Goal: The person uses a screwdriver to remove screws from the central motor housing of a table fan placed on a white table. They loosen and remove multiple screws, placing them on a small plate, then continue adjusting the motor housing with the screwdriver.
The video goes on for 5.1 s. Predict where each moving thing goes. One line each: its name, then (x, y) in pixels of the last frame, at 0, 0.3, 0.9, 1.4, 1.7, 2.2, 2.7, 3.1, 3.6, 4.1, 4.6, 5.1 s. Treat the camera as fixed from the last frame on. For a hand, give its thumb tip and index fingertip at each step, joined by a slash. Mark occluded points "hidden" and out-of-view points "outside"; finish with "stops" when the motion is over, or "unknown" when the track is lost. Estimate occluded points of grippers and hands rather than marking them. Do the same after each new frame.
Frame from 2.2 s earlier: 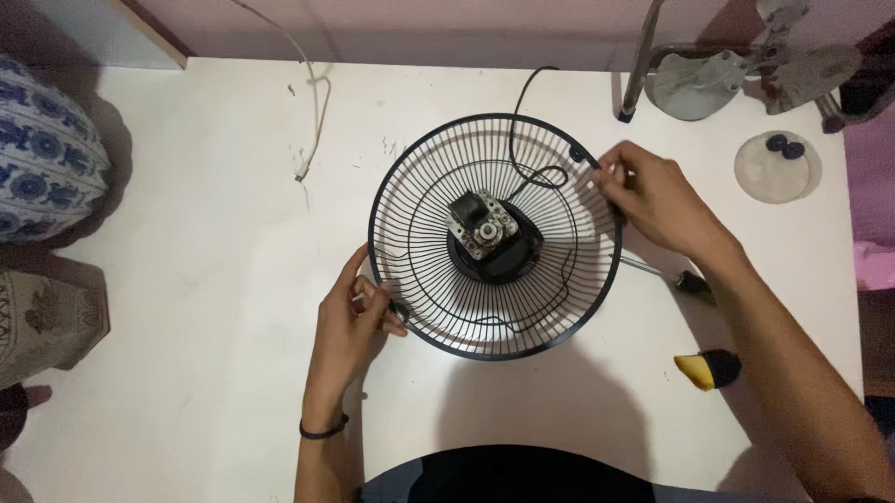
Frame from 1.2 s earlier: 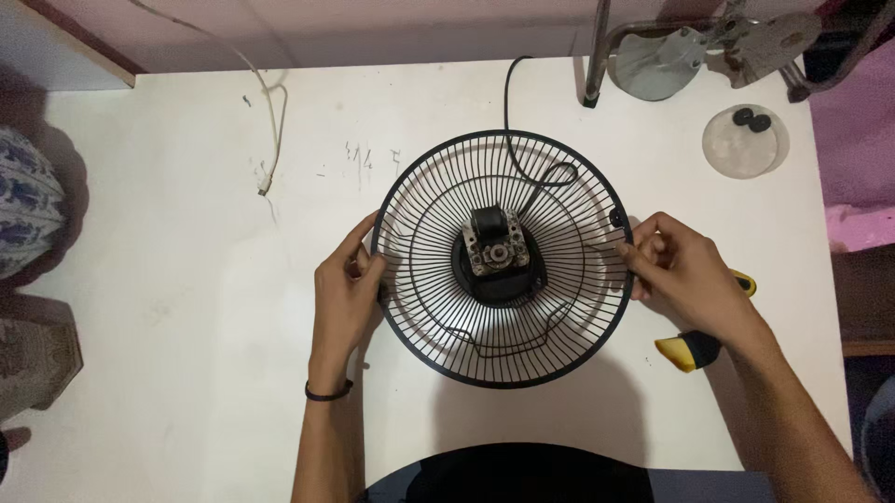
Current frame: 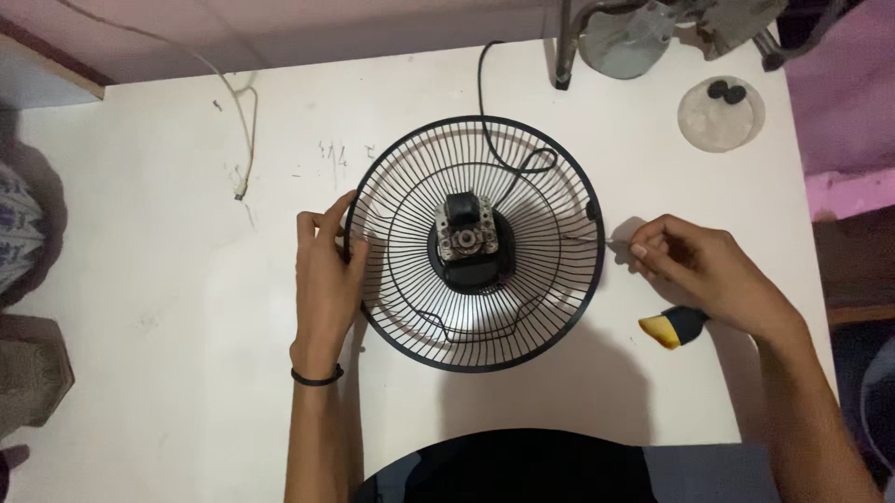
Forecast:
yellow and black screwdriver: (624, 246) (624, 246) (677, 250) (724, 249) (717, 250) (712, 249) (765, 247) (771, 240) (685, 215) (578, 171) (558, 146) (558, 154)
left hand: (360, 240)/(350, 195) (392, 223)/(386, 188) (629, 253)/(655, 217) (661, 283)/(710, 233) (651, 280)/(686, 231) (653, 273)/(681, 232) (693, 278)/(740, 227) (725, 276)/(737, 225) (655, 265)/(653, 193) (489, 214)/(502, 171) (465, 262)/(452, 194) (470, 278)/(449, 190)
right hand: (639, 252)/(635, 255) (697, 256)/(697, 246) (710, 288)/(726, 243) (713, 286)/(730, 248) (714, 286)/(734, 246) (721, 284)/(740, 249) (772, 278)/(793, 233) (778, 245)/(806, 191) (691, 206)/(718, 138) (601, 148)/(620, 92) (604, 103)/(595, 76) (607, 115)/(598, 82)

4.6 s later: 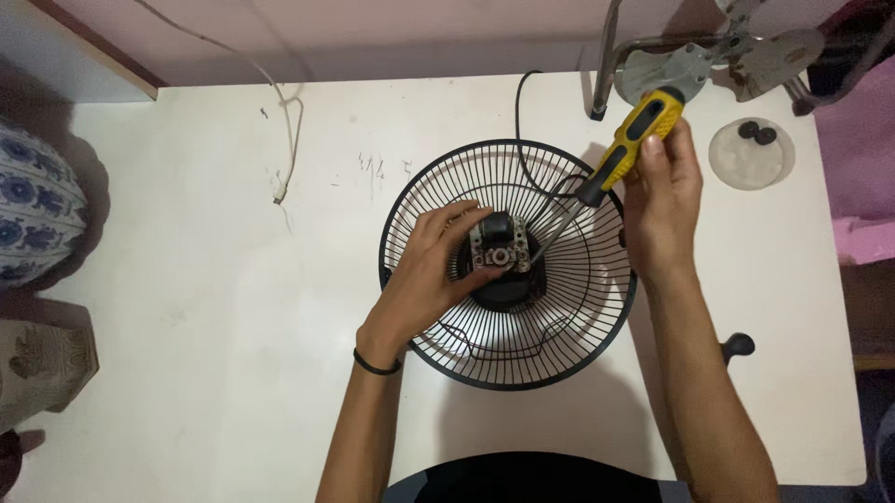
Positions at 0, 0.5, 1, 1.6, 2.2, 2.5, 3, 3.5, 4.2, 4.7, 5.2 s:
yellow and black screwdriver: (604, 176) (604, 186) (594, 190) (592, 184) (568, 156) (550, 164) (530, 184) (531, 183) (535, 177) (533, 195) (535, 201)
left hand: (498, 281)/(490, 214) (501, 297)/(486, 210) (499, 302)/(490, 209) (491, 293)/(491, 197) (525, 173)/(532, 129) (524, 164)/(525, 80) (520, 226)/(532, 183) (526, 215)/(532, 201) (525, 218)/(536, 200) (524, 228)/(541, 194) (520, 231)/(537, 193)
right hand: (649, 137)/(640, 110) (651, 149)/(642, 116) (631, 153)/(629, 120) (630, 146)/(629, 117) (592, 129)/(605, 80) (562, 158)/(577, 91) (540, 215)/(524, 134) (518, 200)/(539, 138) (534, 197)/(544, 146) (531, 220)/(537, 159) (537, 228)/(532, 170)

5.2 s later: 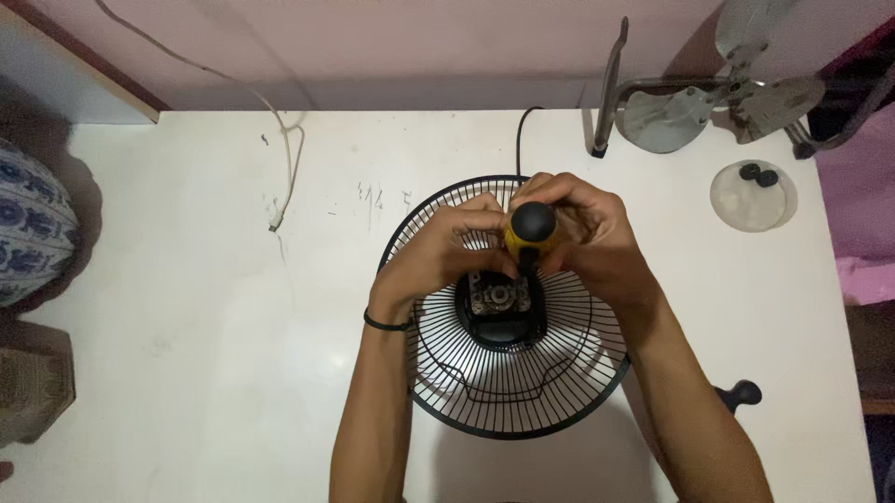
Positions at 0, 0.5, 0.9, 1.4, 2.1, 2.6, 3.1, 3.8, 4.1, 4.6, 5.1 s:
yellow and black screwdriver: (529, 249) (524, 249) (537, 236) (544, 242) (527, 235) (532, 230) (536, 248) (531, 249) (530, 254) (536, 259) (540, 258)
left hand: (514, 276)/(531, 239) (500, 235)/(491, 207) (533, 239)/(555, 190) (541, 264)/(561, 213) (525, 245)/(534, 189) (512, 230)/(556, 174) (534, 256)/(558, 214) (508, 236)/(557, 193) (515, 250)/(541, 212) (532, 280)/(546, 222) (525, 260)/(553, 213)
right hand: (530, 279)/(526, 219) (536, 266)/(517, 221) (553, 246)/(542, 182) (533, 282)/(540, 223) (523, 278)/(529, 242) (529, 271)/(528, 227) (524, 292)/(527, 228) (528, 285)/(525, 232) (529, 286)/(522, 225) (524, 294)/(523, 236) (526, 291)/(525, 238)

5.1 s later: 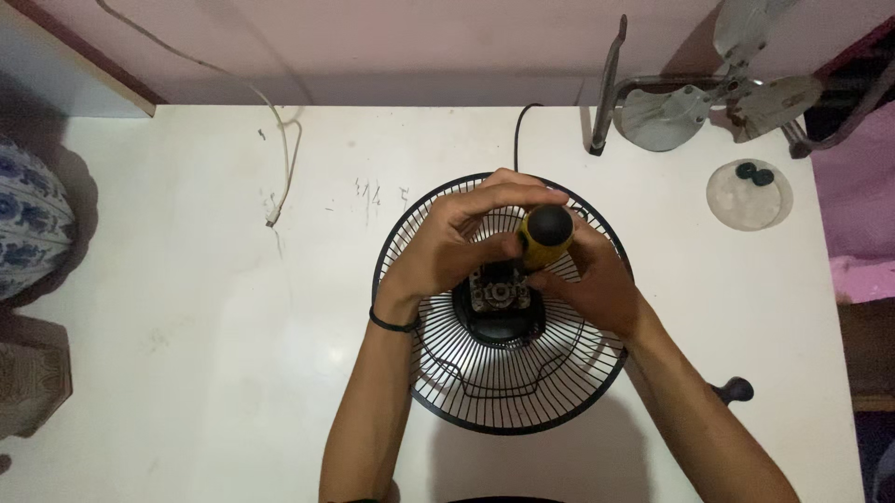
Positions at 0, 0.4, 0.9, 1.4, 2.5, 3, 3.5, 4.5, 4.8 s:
yellow and black screwdriver: (538, 251) (533, 243) (529, 241) (532, 244) (525, 241) stops
left hand: (524, 252)/(553, 206) (511, 244)/(549, 196) (511, 232)/(546, 195) (519, 258)/(547, 204) (508, 239)/(534, 185) (510, 246)/(521, 183) (495, 232)/(526, 184) (504, 231)/(540, 185) (514, 231)/(546, 179)

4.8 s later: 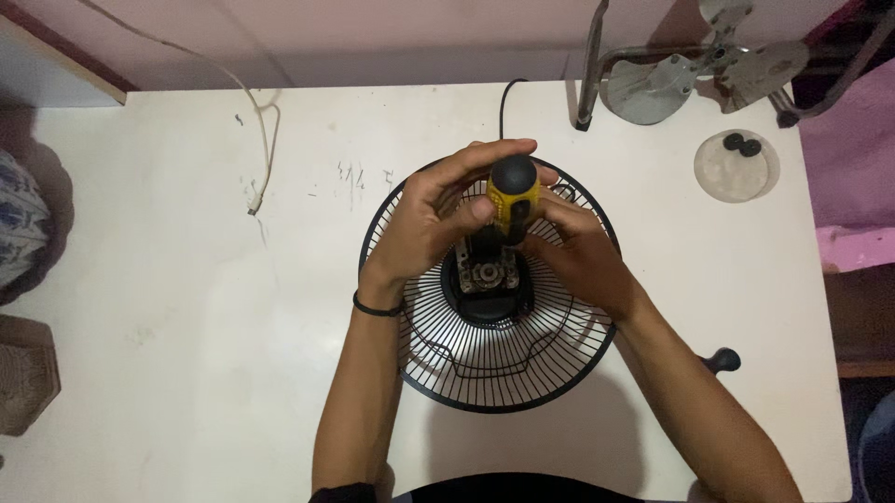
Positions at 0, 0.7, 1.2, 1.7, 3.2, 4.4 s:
left hand: (496, 207)/(528, 153) (503, 239)/(511, 166) (481, 206)/(515, 157) (468, 198)/(511, 150) (480, 200)/(519, 163) (490, 234)/(509, 175)
right hand: (514, 247)/(502, 215) (505, 263)/(500, 204) (504, 256)/(504, 230) (504, 248)/(500, 238) (498, 260)/(498, 207) (498, 261)/(498, 214)

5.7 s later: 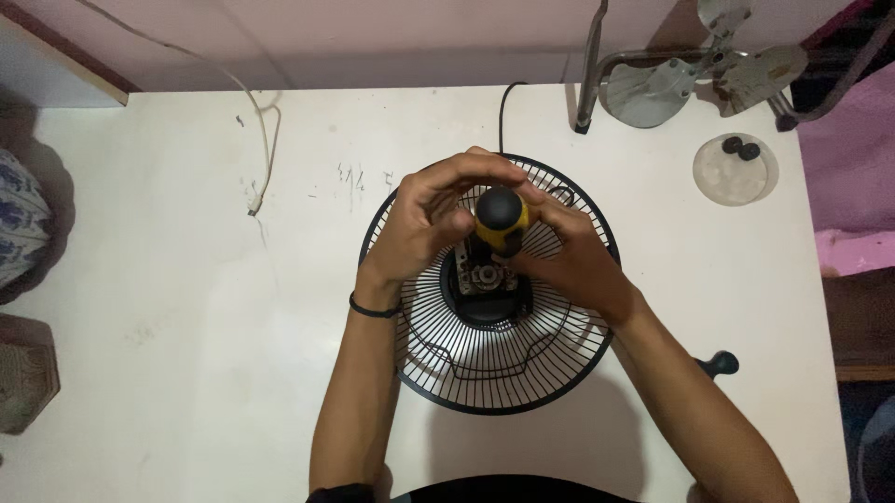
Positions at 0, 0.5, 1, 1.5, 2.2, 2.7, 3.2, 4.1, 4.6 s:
yellow and black screwdriver: (502, 239) (500, 232) (505, 242) (503, 237) (501, 239) (498, 234) (492, 231) (503, 219) (511, 221)
left hand: (469, 224)/(509, 181) (463, 218)/(514, 184) (484, 248)/(507, 194) (468, 215)/(515, 189) (496, 256)/(493, 194) (459, 211)/(509, 188) (473, 248)/(499, 185) (483, 217)/(504, 170) (515, 241)/(496, 173)
right hand: (501, 265)/(500, 197) (500, 265)/(496, 213) (497, 271)/(494, 220) (498, 267)/(493, 209) (498, 270)/(510, 237) (498, 265)/(495, 203) (499, 267)/(505, 242) (512, 251)/(502, 238) (506, 259)/(499, 212)

